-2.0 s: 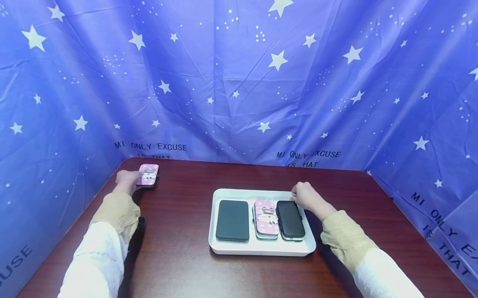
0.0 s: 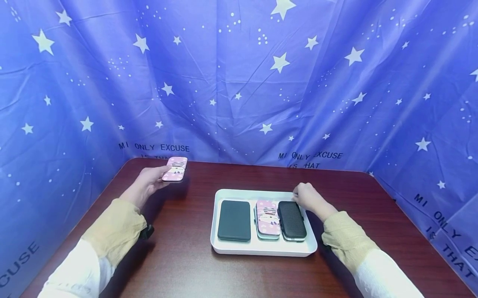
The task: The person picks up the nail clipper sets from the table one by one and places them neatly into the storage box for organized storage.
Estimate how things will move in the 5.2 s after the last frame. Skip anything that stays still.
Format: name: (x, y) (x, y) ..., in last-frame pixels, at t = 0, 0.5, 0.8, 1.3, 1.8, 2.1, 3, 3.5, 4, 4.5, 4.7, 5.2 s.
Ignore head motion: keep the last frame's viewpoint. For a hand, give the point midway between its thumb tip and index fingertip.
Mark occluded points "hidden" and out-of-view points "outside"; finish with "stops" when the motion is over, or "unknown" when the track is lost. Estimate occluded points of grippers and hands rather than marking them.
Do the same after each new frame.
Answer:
pink patterned nail clipper case: (175, 169) (183, 171) (189, 175) (197, 176) (207, 179) (213, 182) (227, 198) (231, 203) (236, 208) (239, 212) stops
left hand: (176, 168) (184, 171) (191, 174) (199, 175) (208, 179) (214, 182) (227, 196) (231, 201) (236, 205) (239, 209) (241, 211) (241, 212)

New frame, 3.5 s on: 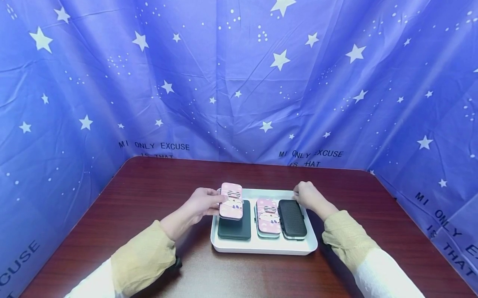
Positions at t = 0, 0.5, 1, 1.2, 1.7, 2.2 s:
pink patterned nail clipper case: (231, 201) (236, 206) (238, 210) (239, 211) (239, 212) hidden
left hand: (231, 199) (236, 203) (239, 207) (241, 209) (241, 210) unknown

